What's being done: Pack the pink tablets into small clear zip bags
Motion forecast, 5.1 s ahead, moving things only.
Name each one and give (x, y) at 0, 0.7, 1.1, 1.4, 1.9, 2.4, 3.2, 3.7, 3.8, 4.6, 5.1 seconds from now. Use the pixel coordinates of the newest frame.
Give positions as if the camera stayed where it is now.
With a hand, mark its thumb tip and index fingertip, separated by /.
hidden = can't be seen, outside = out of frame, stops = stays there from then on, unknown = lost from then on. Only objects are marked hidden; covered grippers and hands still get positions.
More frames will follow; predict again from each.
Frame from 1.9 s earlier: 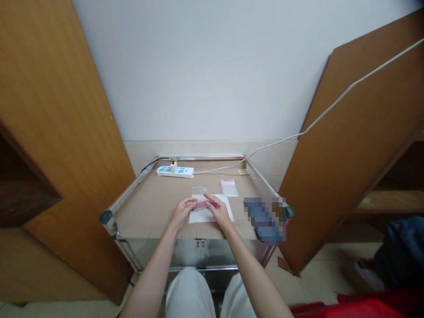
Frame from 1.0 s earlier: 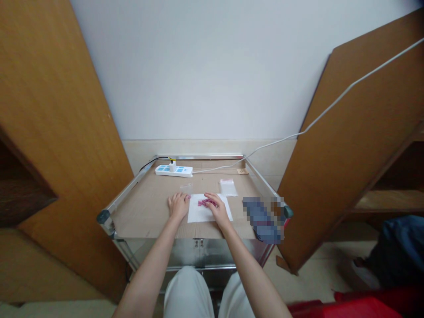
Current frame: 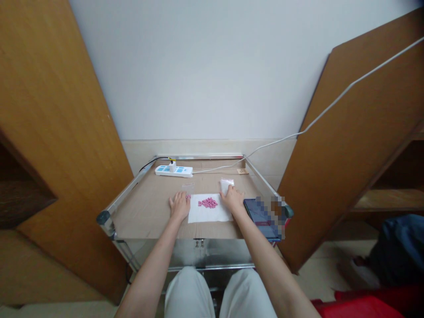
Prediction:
small clear zip bag: hidden hidden hidden (227, 187) (225, 188) (214, 193) (202, 196) (200, 200) (198, 200) (198, 199) (202, 200)
left hand: (188, 197)/(187, 193) (188, 197)/(187, 193) (189, 198)/(187, 193) (189, 198)/(187, 194) (189, 199)/(189, 195) (190, 199)/(189, 194) (196, 191)/(198, 190) (192, 199)/(194, 197) (192, 201)/(192, 194) (200, 203)/(199, 204) (198, 205)/(199, 206)
right hand: (222, 193)/(229, 189) (224, 191)/(230, 190) (225, 189)/(230, 188) (228, 189)/(228, 190) (232, 182)/(230, 183) (220, 191)/(218, 187) (205, 204)/(202, 202) (207, 200)/(205, 202) (206, 201)/(204, 202) (204, 204)/(202, 204) (207, 202)/(206, 203)

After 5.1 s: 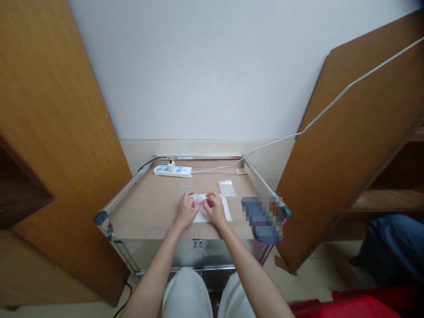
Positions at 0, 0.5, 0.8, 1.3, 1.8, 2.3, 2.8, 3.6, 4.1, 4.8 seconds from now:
left hand: (196, 206)/(197, 206) (196, 205)/(197, 205) (197, 205)/(198, 205) (201, 209)/(203, 192) (199, 208)/(202, 194) (201, 210)/(202, 194) (202, 209)/(200, 198) stops
right hand: (205, 203)/(203, 204) (205, 205)/(198, 204) (203, 204)/(198, 200) (204, 202)/(201, 196) (203, 203)/(201, 196) (203, 205)/(200, 196) (210, 200)/(205, 198) (209, 201)/(209, 202) (207, 200)/(205, 200) (210, 203)/(211, 205)

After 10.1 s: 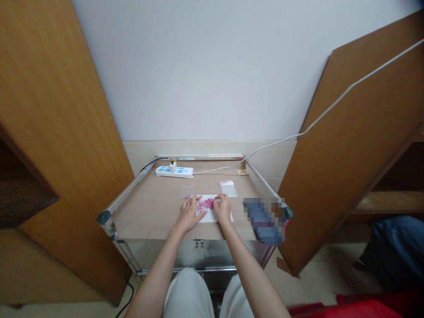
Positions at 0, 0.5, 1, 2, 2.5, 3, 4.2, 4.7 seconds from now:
left hand: (204, 212)/(201, 197) (205, 211)/(201, 197) (203, 208)/(197, 197) (196, 202)/(196, 202) (196, 203)/(196, 202) (194, 200)/(195, 201) (197, 205)/(197, 206) (200, 207)/(200, 206)
right hand: (216, 200)/(215, 200) (207, 200)/(206, 203) (202, 206)/(204, 206) (206, 201)/(206, 202) (206, 202)/(205, 202) (207, 201)/(206, 202) (205, 204)/(203, 204) (203, 206)/(202, 205)

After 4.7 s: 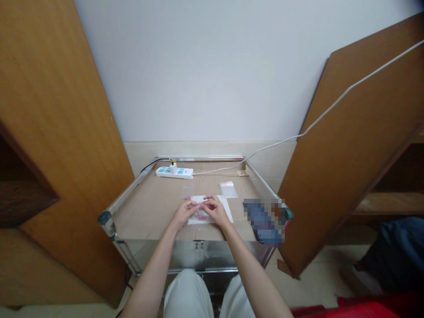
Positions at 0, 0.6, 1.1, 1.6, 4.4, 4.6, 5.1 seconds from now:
small clear zip bag: (200, 213) (201, 215) (201, 213) (202, 211) (188, 191) stops
left hand: (200, 207)/(200, 207) (201, 209)/(201, 209) (200, 207)/(200, 207) (198, 205)/(198, 207) (185, 188)/(183, 186) (185, 189)/(182, 184) (193, 205)/(195, 199)
right hand: (203, 207)/(202, 206) (202, 208)/(202, 208) (204, 206)/(203, 207) (206, 203)/(205, 205) (212, 198)/(210, 195) (212, 198)/(209, 195) (226, 196)/(225, 192)

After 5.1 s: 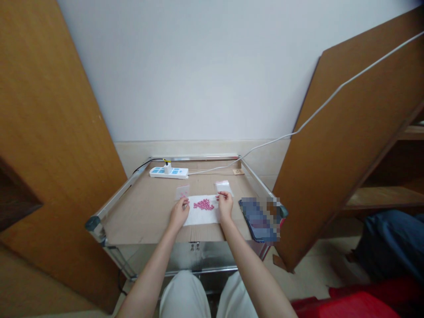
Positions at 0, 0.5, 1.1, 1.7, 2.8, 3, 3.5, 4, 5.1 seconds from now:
small clear zip bag: hidden hidden (221, 187) (197, 189) (190, 204) (188, 204) (189, 205) stops
left hand: (188, 206)/(189, 200) (187, 204)/(188, 201) (188, 203)/(188, 200) (187, 198)/(193, 201) (184, 202)/(182, 200) (183, 203)/(178, 199) (192, 205)/(191, 206) (193, 205)/(193, 207) (193, 207)/(194, 210)
right hand: (221, 195)/(220, 192) (216, 195)/(222, 189) (225, 187)/(225, 187) (205, 199)/(205, 197) (200, 203)/(199, 204) (199, 204)/(198, 206) (197, 207)/(195, 209) stops

